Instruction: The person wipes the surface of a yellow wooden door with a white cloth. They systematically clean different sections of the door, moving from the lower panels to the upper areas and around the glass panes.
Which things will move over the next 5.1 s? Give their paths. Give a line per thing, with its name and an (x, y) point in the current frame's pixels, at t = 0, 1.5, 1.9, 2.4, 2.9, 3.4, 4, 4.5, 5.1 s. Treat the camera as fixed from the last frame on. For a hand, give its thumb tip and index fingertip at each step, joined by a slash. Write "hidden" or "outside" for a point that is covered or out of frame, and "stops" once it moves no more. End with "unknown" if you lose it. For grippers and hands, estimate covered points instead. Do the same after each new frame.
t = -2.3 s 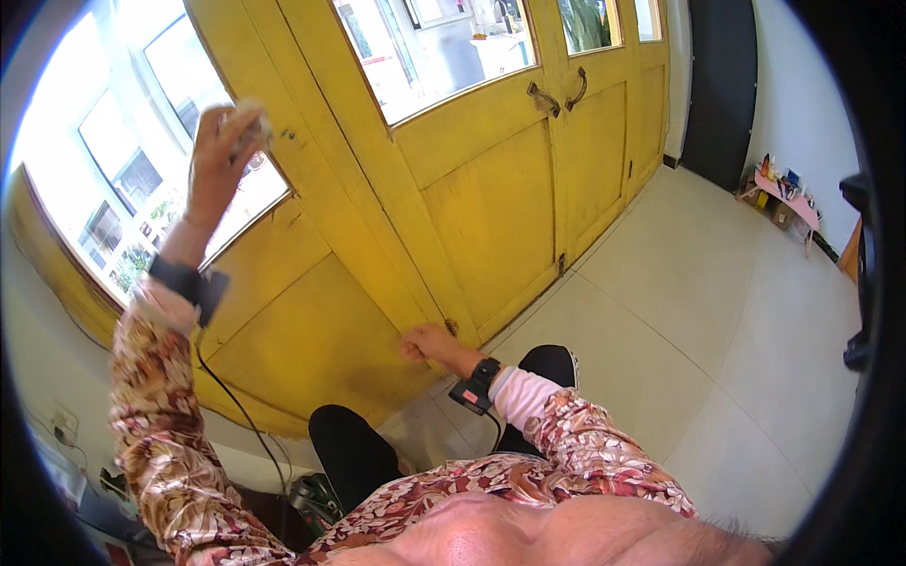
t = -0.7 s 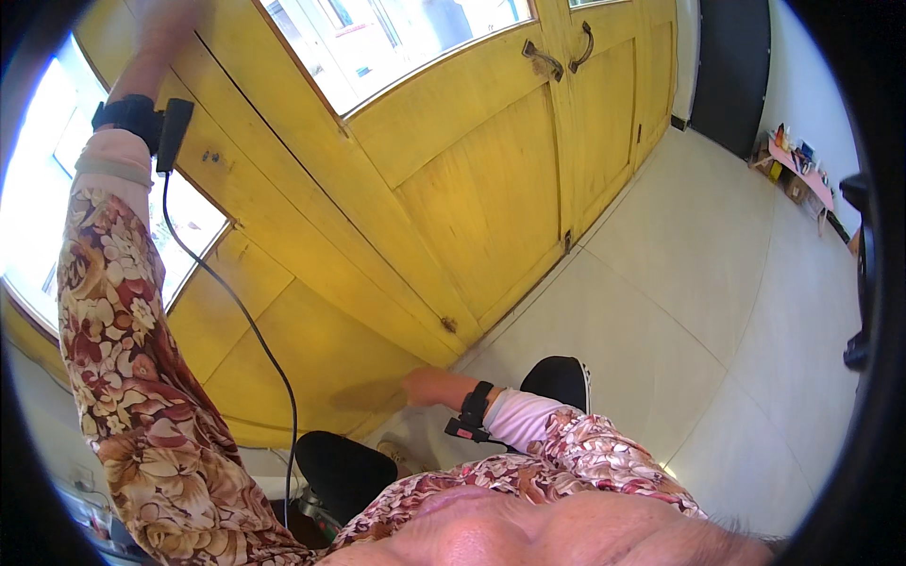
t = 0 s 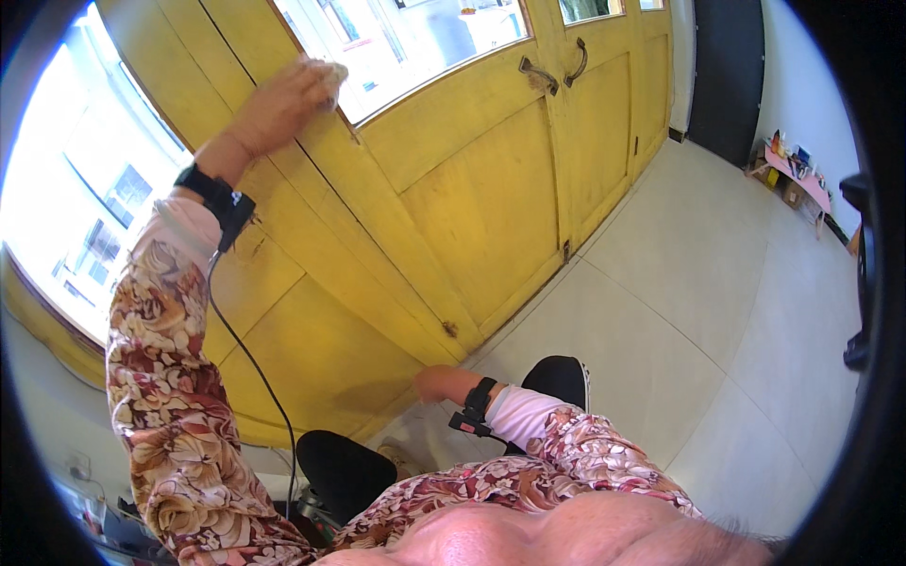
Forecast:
white cloth: (328, 79) (312, 88) (337, 106) (229, 66) (276, 109) (288, 150) (210, 79) (298, 168) (185, 51)
left hand: (318, 96)/(343, 72) (356, 113)/(352, 97) (347, 149)/(364, 127) (221, 90)/(235, 59) (278, 141)/(290, 109) (272, 181)/(297, 164) (198, 109)/(216, 73) (299, 190)/(311, 162) (189, 70)/(190, 33)

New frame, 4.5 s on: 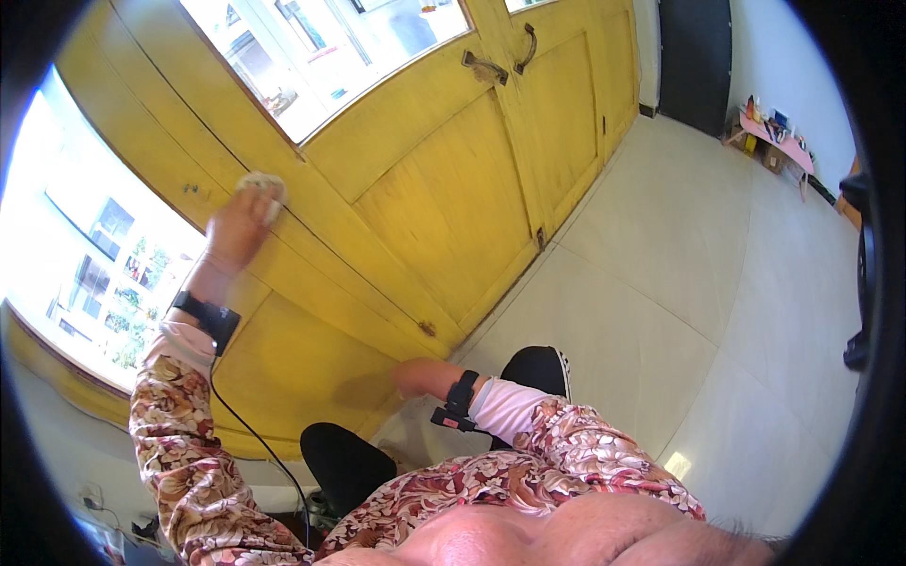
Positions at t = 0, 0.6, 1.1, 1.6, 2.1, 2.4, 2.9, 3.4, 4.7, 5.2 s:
white cloth: (262, 194) (140, 103) (275, 205) (118, 113) (282, 226) (233, 164) (242, 163) (312, 243) (192, 196) (161, 179)
left hand: (267, 214)/(273, 186) (147, 120)/(141, 87) (277, 225)/(287, 198) (133, 126)/(122, 98) (281, 254)/(291, 219) (234, 184)/(235, 155) (249, 186)/(241, 149) (309, 264)/(317, 233) (193, 220)/(190, 185) (105, 101)/(94, 94)
right hand: (405, 395)/(406, 387) (415, 388)/(414, 384) (412, 389)/(413, 384) (415, 391)/(416, 389) (417, 387)/(417, 383) (416, 386)/(417, 382) (410, 390)/(414, 383) (411, 377)/(417, 371) (417, 352)/(422, 341) (422, 357)/(429, 347)

